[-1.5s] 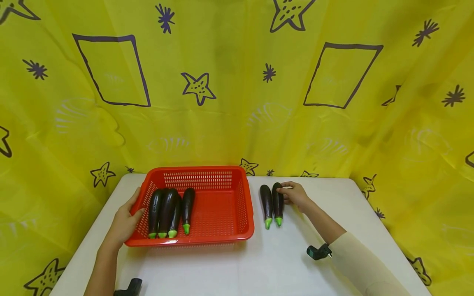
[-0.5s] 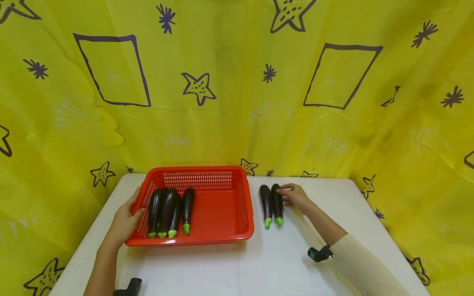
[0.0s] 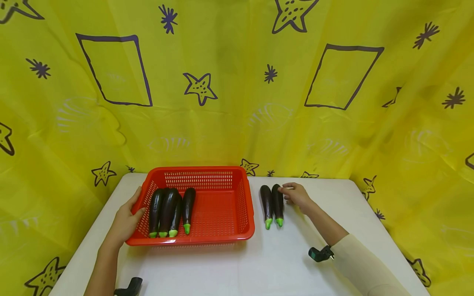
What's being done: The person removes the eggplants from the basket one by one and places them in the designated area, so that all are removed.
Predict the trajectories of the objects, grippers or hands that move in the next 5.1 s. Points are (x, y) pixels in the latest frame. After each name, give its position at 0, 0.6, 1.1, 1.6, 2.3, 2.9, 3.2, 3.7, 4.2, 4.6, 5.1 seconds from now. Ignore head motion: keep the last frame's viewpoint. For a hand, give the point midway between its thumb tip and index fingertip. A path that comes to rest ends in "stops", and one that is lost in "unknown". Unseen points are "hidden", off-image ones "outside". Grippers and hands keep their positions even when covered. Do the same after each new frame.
right hand: (285, 188) (286, 181) (279, 176) (264, 173) (240, 168) (225, 171) (221, 170) (214, 173) (209, 173) (203, 177) (199, 182)

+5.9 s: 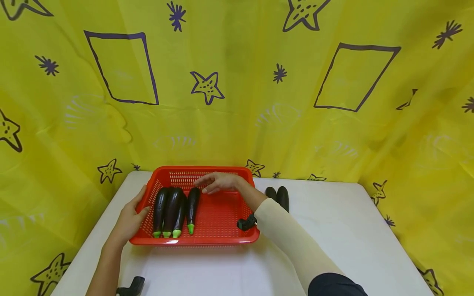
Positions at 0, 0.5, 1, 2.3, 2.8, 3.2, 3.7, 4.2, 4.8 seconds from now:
dark purple eggplant: (193, 208) (192, 213) (193, 211) (195, 209) (196, 203) (197, 197) (199, 192) (205, 185) (216, 186)
right hand: (202, 189) (202, 194) (202, 194) (201, 200) (201, 191) (201, 185) (202, 178) (208, 172) (221, 173)

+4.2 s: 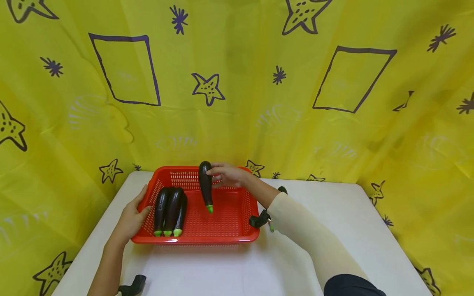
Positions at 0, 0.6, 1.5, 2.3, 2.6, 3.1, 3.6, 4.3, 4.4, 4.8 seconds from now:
dark purple eggplant: (206, 185) (217, 186) (231, 182) (247, 181) (255, 182) (266, 185) (276, 191) (288, 197) (290, 197) (293, 201)
right hand: (209, 172) (222, 173) (236, 167) (251, 165) (260, 166) (271, 169) (282, 176) (295, 183) (297, 183) (301, 187)

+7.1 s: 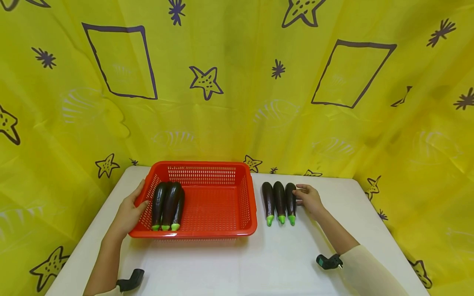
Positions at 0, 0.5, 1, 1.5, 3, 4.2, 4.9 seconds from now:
right hand: (299, 189) (298, 190) (299, 189) (301, 183) (268, 177) (243, 170) (228, 167)

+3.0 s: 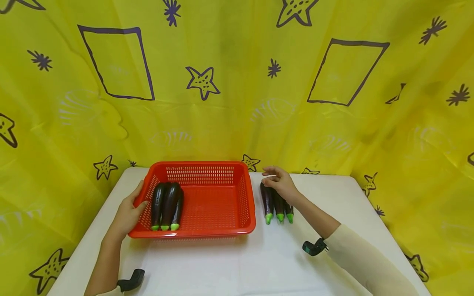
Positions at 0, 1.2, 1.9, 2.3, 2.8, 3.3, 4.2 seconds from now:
right hand: (266, 176) (241, 169) (226, 166) (219, 167) (212, 165) (205, 167) (195, 172)

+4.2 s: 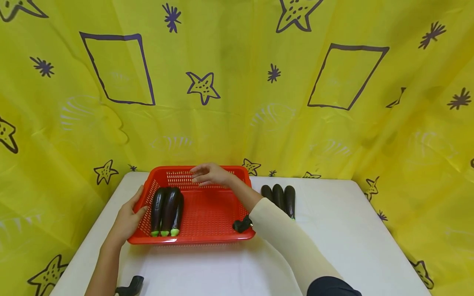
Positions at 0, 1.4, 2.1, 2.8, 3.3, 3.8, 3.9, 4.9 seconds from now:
plump dark purple eggplant: (170, 210) (170, 210) (171, 210) (173, 212) (174, 210) (175, 204) (175, 203) (184, 195)
right hand: (195, 176) (184, 192) (184, 194) (184, 203) (185, 198) (182, 191) (182, 190) (191, 180)

